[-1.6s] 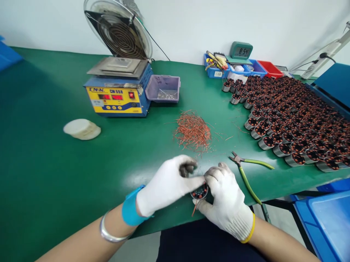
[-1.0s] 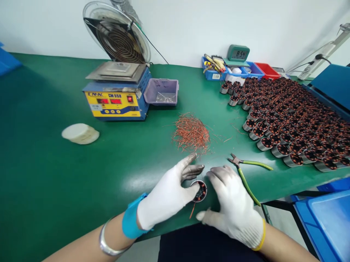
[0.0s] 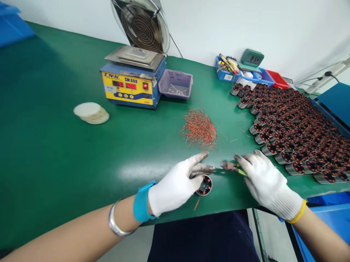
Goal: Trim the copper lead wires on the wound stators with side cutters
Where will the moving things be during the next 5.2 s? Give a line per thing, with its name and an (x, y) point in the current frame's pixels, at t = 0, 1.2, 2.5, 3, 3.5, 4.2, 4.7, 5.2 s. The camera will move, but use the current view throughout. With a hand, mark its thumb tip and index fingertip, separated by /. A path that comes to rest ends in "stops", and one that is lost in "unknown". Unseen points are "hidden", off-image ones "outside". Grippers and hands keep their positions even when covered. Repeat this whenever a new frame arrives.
copper-wound stator: (204, 185) (205, 185) (203, 174) outside hidden hidden hidden hidden
green-handled side cutters: (237, 170) (222, 166) (238, 171) (238, 171) (238, 171) (267, 175) (267, 171) (271, 171)
right hand: (249, 173)/(237, 158) (234, 161)/(222, 154) (199, 185)/(208, 181) outside (280, 185)/(290, 167) (272, 189)/(277, 174) (274, 186)/(278, 172) (276, 186)/(285, 171)

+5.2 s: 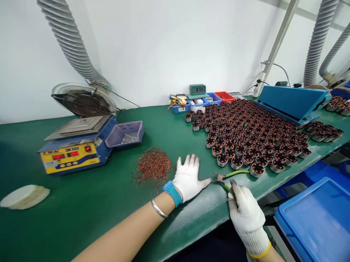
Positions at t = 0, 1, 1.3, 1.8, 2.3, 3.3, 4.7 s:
green-handled side cutters: (226, 181) (225, 178) (224, 180) (224, 179) (225, 178) (219, 172) (207, 166)
pile of copper wire clippings: (154, 166) (154, 166) (154, 166) (154, 166) (154, 166) (152, 162) (160, 169)
left hand: (207, 179)/(196, 159) (191, 143)/(183, 130) (195, 135)/(193, 127) (186, 151)/(179, 138) (193, 132)/(191, 126) (187, 190)/(182, 160) (144, 165)/(136, 151)
right hand: (236, 195)/(233, 177) (230, 193)/(231, 176) (229, 195)/(231, 178) (230, 194)/(230, 178) (229, 194)/(230, 180) (227, 184)/(221, 175) (163, 132)/(174, 121)

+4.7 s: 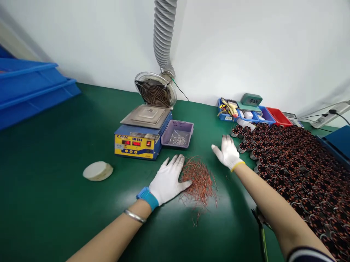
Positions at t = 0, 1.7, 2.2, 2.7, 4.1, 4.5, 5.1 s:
small purple plastic tray: (178, 135) (178, 135) (178, 135) (178, 135) hidden hidden (182, 142)
left hand: (190, 181)/(184, 159) (180, 184)/(183, 164) unknown
right hand: (213, 149)/(224, 138) (198, 106)/(207, 105) (174, 109)/(178, 102) (176, 124)/(170, 118) (189, 106)/(194, 101) (191, 106)/(191, 103) (191, 111)/(191, 107)

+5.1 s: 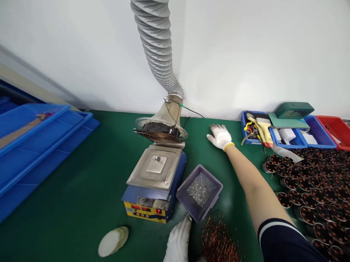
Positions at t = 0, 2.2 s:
right hand: (208, 138)/(208, 129) outside/(187, 234)

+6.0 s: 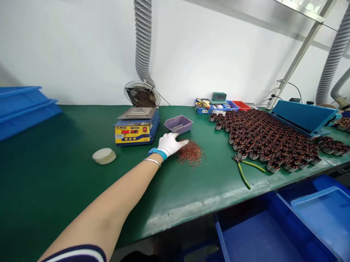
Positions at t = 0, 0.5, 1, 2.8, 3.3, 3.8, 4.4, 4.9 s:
pile of copper wire clippings: (190, 152) (192, 155) (212, 172) (230, 180) (227, 181) (230, 184) (256, 213) (234, 237)
dark blue plastic bin: (265, 234) (272, 246) (279, 259) hidden hidden hidden (277, 259) (271, 249)
left hand: (187, 141)/(179, 135) (191, 149)/(188, 138) (216, 166)/(206, 152) (238, 154)/(227, 146) (200, 141)/(199, 136) (229, 170)/(230, 158) (273, 242)/(267, 200) (199, 148)/(194, 141)

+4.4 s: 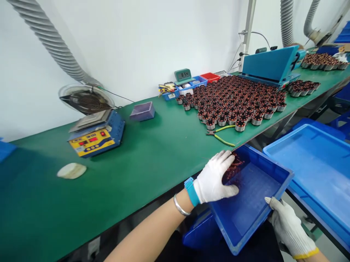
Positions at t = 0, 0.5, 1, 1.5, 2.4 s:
pile of copper wire clippings: (234, 169) (226, 192) (226, 193) (225, 195) (224, 192)
dark blue plastic bin: (250, 195) (247, 190) (243, 192) stops
left hand: (233, 184)/(230, 154) (169, 133)/(163, 128) (204, 162)/(206, 139) (232, 164)/(224, 144) (248, 145)/(243, 142)

